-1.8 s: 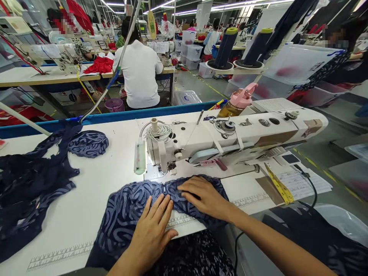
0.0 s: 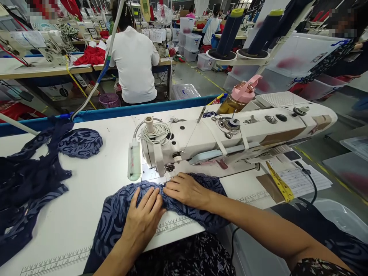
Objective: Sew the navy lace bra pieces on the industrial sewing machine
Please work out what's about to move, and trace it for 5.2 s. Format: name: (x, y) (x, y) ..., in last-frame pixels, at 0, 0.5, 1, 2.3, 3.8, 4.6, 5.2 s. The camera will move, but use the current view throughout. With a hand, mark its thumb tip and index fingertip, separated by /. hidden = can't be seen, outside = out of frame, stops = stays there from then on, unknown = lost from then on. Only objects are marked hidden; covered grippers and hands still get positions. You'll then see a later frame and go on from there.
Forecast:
navy lace bra: (161, 198) (161, 199) (160, 198) (160, 202) (162, 209) (162, 209) (158, 202)
left hand: (163, 206)/(164, 195) (169, 210)/(167, 195) (171, 215)/(170, 197) (180, 239)/(176, 209) (161, 195)/(160, 199) (160, 196)/(157, 197) (152, 190)/(154, 190)
right hand: (169, 189)/(169, 193) (159, 185)/(164, 183) (158, 184)/(165, 184) (161, 183)/(168, 178) (173, 190)/(173, 191) (175, 190)/(174, 192) (177, 195)/(180, 195)

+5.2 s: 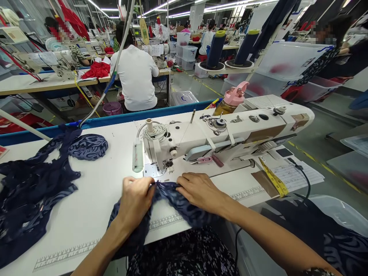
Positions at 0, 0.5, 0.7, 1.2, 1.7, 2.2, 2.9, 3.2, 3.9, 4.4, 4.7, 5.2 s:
navy lace bra: (159, 195) (143, 233) (143, 236) (148, 235) (96, 226) (113, 191) (117, 179) (121, 171) (121, 170) (120, 167) (121, 165) (121, 164)
left hand: (154, 184)/(156, 185) (141, 200)/(148, 199) (142, 206)/(152, 204) (149, 212)/(158, 207) (90, 198)/(98, 188) (151, 187)/(157, 183) (146, 188)/(157, 181) (148, 186)/(157, 179) (150, 182)/(158, 173) (151, 180)/(157, 176) (149, 179)/(155, 179) (146, 177)/(153, 180)
right hand: (177, 189)/(179, 189) (159, 207)/(154, 202) (163, 208)/(156, 208) (165, 209)/(159, 210) (107, 190)/(103, 190) (167, 177)/(166, 179) (187, 167)/(183, 169) (168, 178)/(168, 182) (169, 174)/(177, 184) stops

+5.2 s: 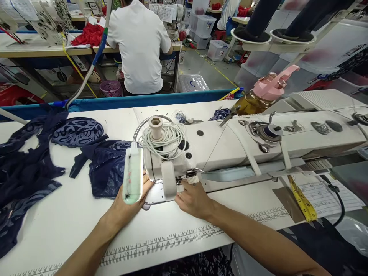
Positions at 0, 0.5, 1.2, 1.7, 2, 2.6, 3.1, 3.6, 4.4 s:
navy lace bra: (110, 167) (109, 168) (107, 169) (106, 169) (106, 170) (104, 171) (95, 182) (106, 258) (160, 216)
left hand: (143, 186)/(152, 190) (143, 189)/(158, 181) (146, 185)/(160, 179) (144, 183)/(156, 180) (146, 186)/(158, 179) (147, 186)/(158, 178) (134, 187)/(136, 187) (137, 272)/(134, 273) (176, 242)/(176, 216)
right hand: (175, 187)/(181, 198) (176, 186)/(177, 195) (172, 185)/(179, 195) (178, 177)/(175, 177) (180, 177)/(175, 177) (177, 184)/(174, 185) (173, 185)/(173, 189) (156, 251)/(156, 247) (179, 200)/(177, 200)

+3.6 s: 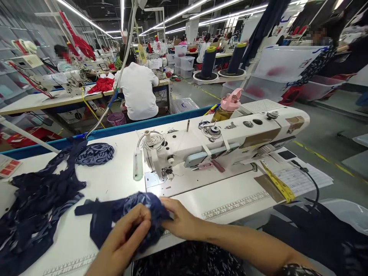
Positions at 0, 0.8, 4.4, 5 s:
navy lace bra: (127, 219) (163, 207) hidden hidden
patterned navy lace cup piece: (95, 154) (95, 154) hidden (115, 153)
left hand: (146, 220)/(144, 227) (178, 229)/(176, 206) unknown
right hand: (159, 220)/(158, 217) (176, 193)/(175, 193) unknown

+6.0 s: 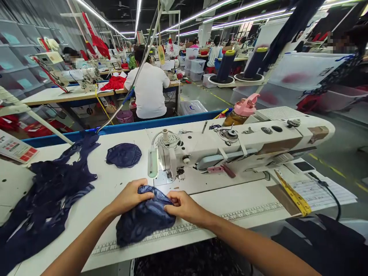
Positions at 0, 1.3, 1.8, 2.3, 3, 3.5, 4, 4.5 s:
patterned navy lace cup piece: (147, 215) (139, 186) (139, 183) (141, 174) stops
left hand: (153, 190)/(148, 193) (162, 192)/(166, 180) (163, 190)/(165, 178) (165, 178)/(166, 176) (163, 188)/(170, 188) (161, 188)/(167, 190) (168, 182)/(166, 189) (164, 180)/(165, 186)
right hand: (163, 205)/(166, 206) (175, 195)/(174, 194) (176, 181)/(167, 178) (176, 189)/(170, 185) (197, 172)/(195, 175) (202, 170)/(202, 176) (172, 188)/(172, 189) (174, 188)/(170, 187)

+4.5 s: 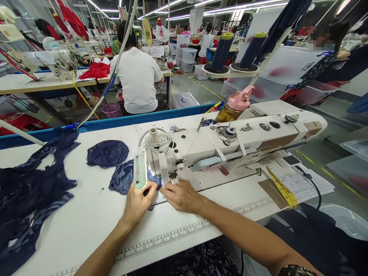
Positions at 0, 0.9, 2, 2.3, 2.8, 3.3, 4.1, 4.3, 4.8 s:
left hand: (155, 185)/(156, 190) (155, 185)/(153, 194) (150, 190)/(159, 190) (148, 191)/(159, 188) (147, 193)/(160, 188) (148, 195)/(160, 188) (146, 194)/(160, 188) stops
right hand: (167, 192)/(162, 190) (168, 191)/(166, 192) (168, 187)/(162, 186) (168, 186)/(162, 186) (168, 188)/(162, 186) (163, 180)/(167, 181) (168, 180)/(175, 189) (166, 180)/(171, 183) (170, 182)/(173, 187)

